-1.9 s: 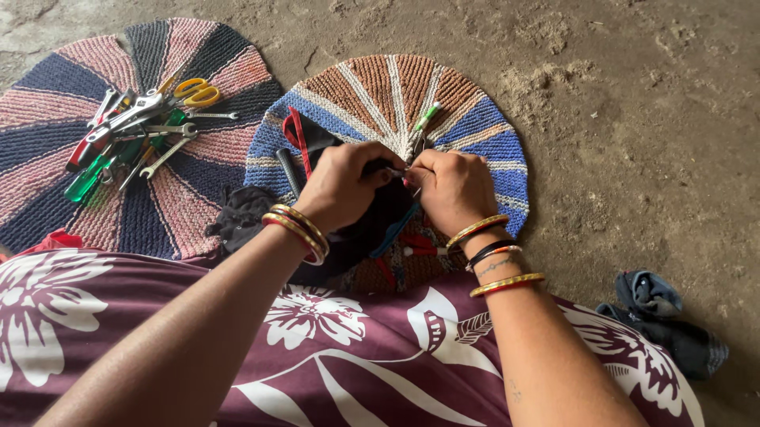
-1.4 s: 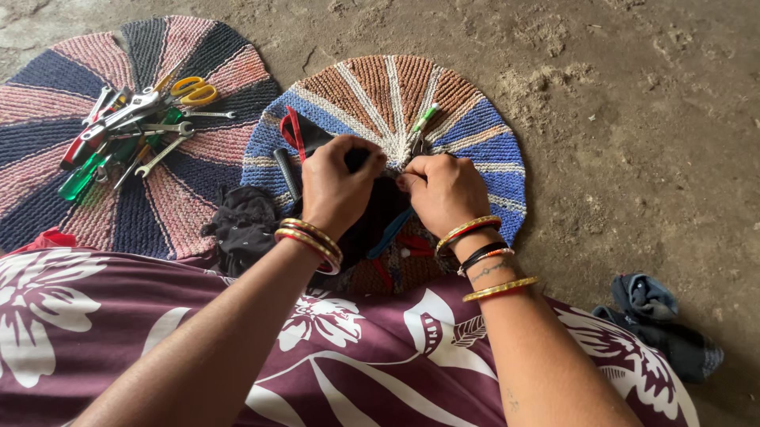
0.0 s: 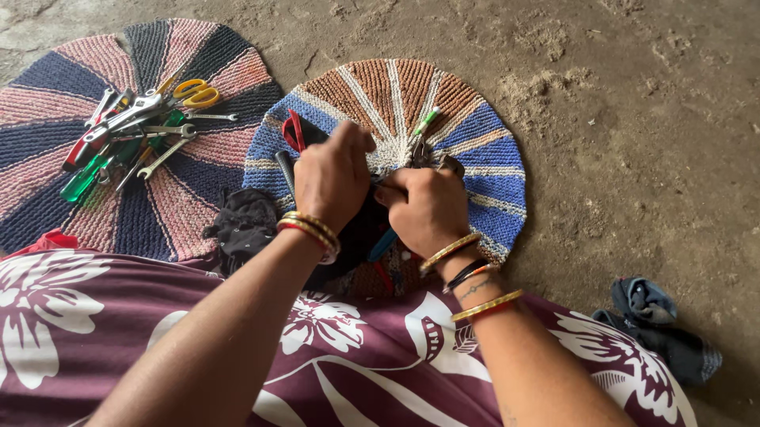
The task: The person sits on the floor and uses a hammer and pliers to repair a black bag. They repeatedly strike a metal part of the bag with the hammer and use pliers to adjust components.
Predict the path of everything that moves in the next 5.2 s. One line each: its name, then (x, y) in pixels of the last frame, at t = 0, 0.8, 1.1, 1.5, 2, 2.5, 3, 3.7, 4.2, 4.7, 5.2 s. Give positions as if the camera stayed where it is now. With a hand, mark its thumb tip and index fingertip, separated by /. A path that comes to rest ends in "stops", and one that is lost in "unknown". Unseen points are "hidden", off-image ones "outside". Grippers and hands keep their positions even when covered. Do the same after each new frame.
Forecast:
black cloth with white dots: (267, 228) (266, 229) (345, 221) (353, 224) (281, 232) (277, 231) (348, 228) (344, 243) (340, 243) (334, 235) (278, 236)
small steel wrench: (379, 180) (383, 185) (376, 180) (385, 176) (399, 177) (397, 174) (395, 176) (401, 183) (398, 184) (382, 170) (378, 169)
left hand: (361, 135)/(363, 147) (368, 145)/(362, 155) (305, 132)/(328, 147) (326, 157)/(329, 163) (386, 165)/(375, 151) (382, 168)/(380, 157) (354, 161)/(352, 155) (384, 178)/(386, 167) (382, 186)/(377, 180) (353, 162)/(360, 160) (380, 168)/(375, 161)
right hand: (379, 190)/(383, 190) (383, 188)/(389, 193) (380, 190)/(378, 196) (396, 188)/(389, 196) (403, 182)/(393, 190) (404, 180)/(397, 187) (410, 179)/(411, 179) (413, 179)/(416, 181) (412, 177)/(411, 185) (402, 177)/(398, 169) (402, 190)/(385, 166)

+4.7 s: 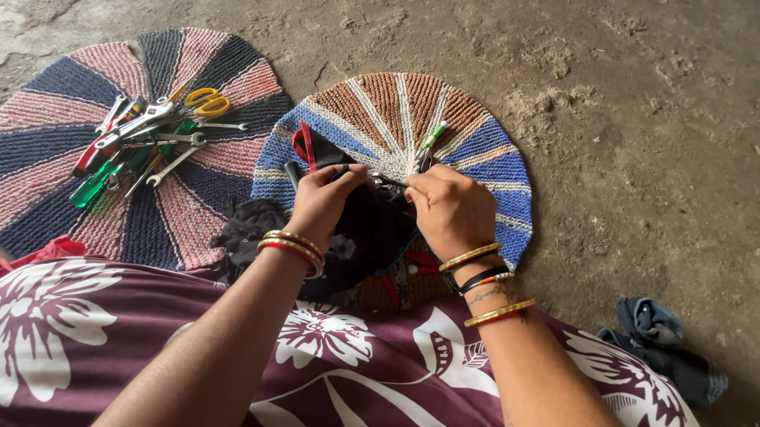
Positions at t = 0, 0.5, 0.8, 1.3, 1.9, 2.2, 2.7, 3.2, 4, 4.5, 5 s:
black cloth with white dots: (338, 243) (282, 243) (277, 243) (284, 246) (281, 236) (281, 234) (305, 239) (306, 233) (313, 232) (314, 233) (320, 237)
small steel wrench: (389, 180) (384, 178) (376, 196) (389, 175) (440, 178) (434, 178) (332, 186) (340, 120) (351, 131) (352, 137) (313, 124)
left hand: (360, 171)/(366, 169) (385, 177)/(381, 170) (366, 165)/(364, 155) (389, 182)/(371, 154) (417, 194)/(422, 157) (403, 205)/(415, 166) (306, 167)/(300, 142) (325, 163)/(315, 135) (336, 177)/(315, 139) (323, 158)/(296, 138) (338, 190)/(318, 146)
right hand: (409, 188)/(405, 180) (407, 200)/(391, 176) (385, 209)/(386, 206) (427, 181)/(421, 186) (459, 162)/(453, 166) (455, 161)/(450, 164) (359, 187)/(358, 191) (334, 121)/(332, 118) (344, 125)/(347, 139) (353, 120)/(352, 130) (313, 135)/(324, 133)

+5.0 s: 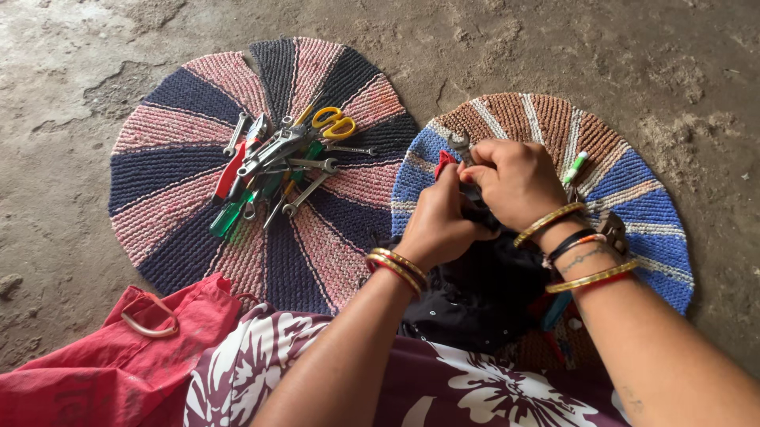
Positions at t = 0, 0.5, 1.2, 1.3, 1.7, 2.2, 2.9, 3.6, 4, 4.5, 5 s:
black cloth with white dots: (469, 287) (461, 281) (458, 289) (455, 284) (448, 282) (455, 279) (452, 278) (446, 275) (451, 282) (442, 278) (437, 290)
small steel wrench: (465, 157) (517, 175) (491, 224) (486, 217) (478, 206) (482, 191) (478, 184) (466, 179) (465, 182) (475, 156) hidden
left hand: (491, 234)/(465, 181) (486, 213)/(473, 171) (469, 198)/(482, 179) (463, 183)/(470, 170) (448, 165)/(459, 152) (462, 174)/(456, 165) (466, 174)/(452, 171) (437, 160)/(430, 149) (452, 158)/(456, 155) (427, 172)/(414, 165) (331, 143)/(326, 141)
right hand: (466, 170)/(477, 167) (519, 166)/(512, 168) (489, 213)/(470, 201) (484, 206)/(466, 195) (483, 198)/(471, 190) (488, 207)/(484, 184) (481, 189)/(476, 209) (477, 185)/(477, 208) (472, 188)/(465, 204) (480, 178)/(469, 184) (364, 200)/(367, 180)

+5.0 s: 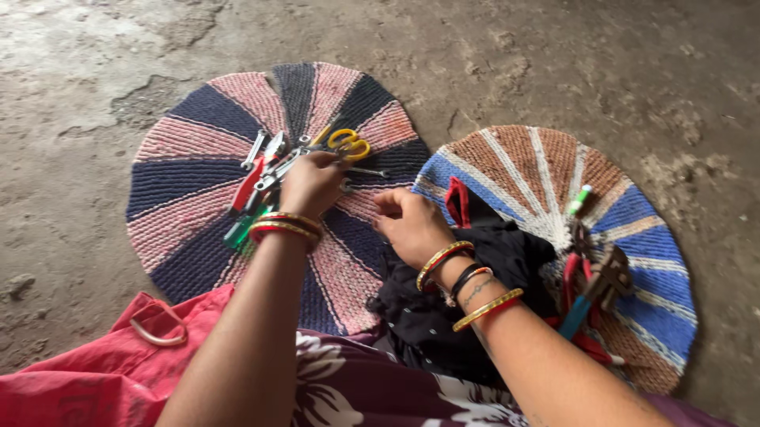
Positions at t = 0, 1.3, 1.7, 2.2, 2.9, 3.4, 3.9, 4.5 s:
black cloth with white dots: (445, 311) (455, 310) (401, 306) (415, 300) (411, 302) (437, 312) (404, 302) (398, 305)
claw hammer with black grip: hidden hidden (445, 249) (443, 240) (523, 193) (518, 239) (526, 253) (527, 254)
left hand: (345, 163)/(340, 160) (483, 265)/(471, 211) (355, 225)/(351, 225) (414, 198)/(381, 193) (399, 205)/(389, 197) (456, 223)/(451, 207) (463, 229)/(465, 215) (459, 226)/(457, 212)
right hand: (376, 220)/(379, 200) (488, 230)/(474, 216) (467, 273)/(484, 234) (460, 256)/(463, 244) (540, 154)/(529, 171) (563, 240)/(550, 235) (549, 251)/(563, 258) (552, 253)/(566, 259)

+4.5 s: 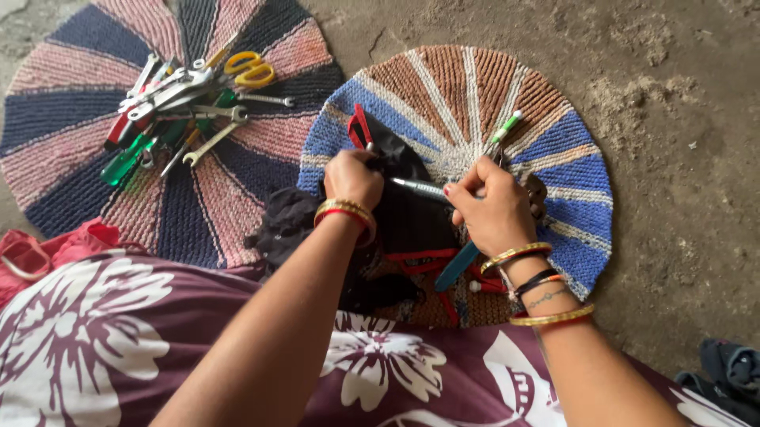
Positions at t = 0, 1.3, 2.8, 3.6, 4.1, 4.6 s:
black cloth with white dots: (303, 243) (328, 239) (341, 244) (318, 236) stops
left hand: (375, 165)/(374, 152) (331, 141)/(332, 127) (374, 153)/(373, 141) (437, 188)/(435, 176) (401, 166)/(402, 153) (406, 171)/(407, 159)
right hand: (448, 188)/(462, 195) (418, 204)/(419, 220) (429, 203)/(435, 222) (514, 162)/(445, 179) (514, 151)/(435, 169) (519, 157)/(441, 174)

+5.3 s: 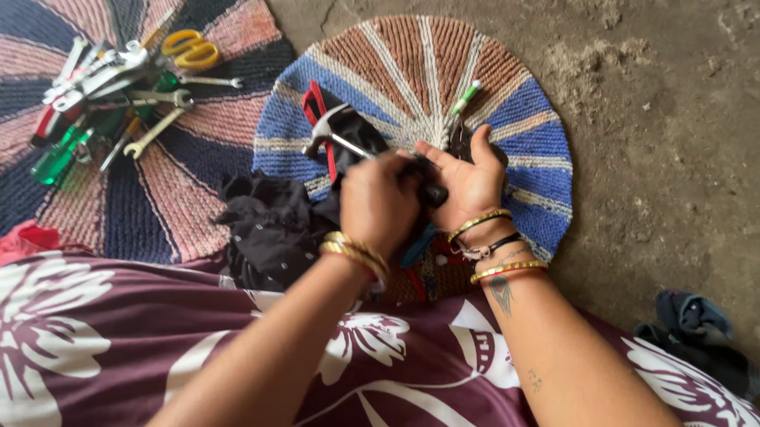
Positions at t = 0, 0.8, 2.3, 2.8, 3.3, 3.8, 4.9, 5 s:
black cloth with white dots: (285, 231) (299, 251) (287, 232) (261, 190) (266, 195) (269, 194) (319, 233) (321, 238)
claw hammer with black grip: (374, 159) hidden (327, 147) (334, 148) (335, 149) (339, 153) (326, 164) (323, 157)
left hand: (413, 173)/(411, 162) (340, 135)/(335, 112) (267, 113)/(271, 106) (364, 172)/(372, 162) (371, 160)/(370, 151) (375, 171)/(380, 157) (286, 129)/(276, 133) (290, 134)/(275, 142)
right hand: (491, 125)/(412, 145) (449, 66)/(356, 69) (343, 134)/(338, 150) (430, 130)/(372, 142) (440, 120)/(378, 135) (450, 131)/(392, 136) (332, 174)/(346, 177) (331, 186)/(351, 181)

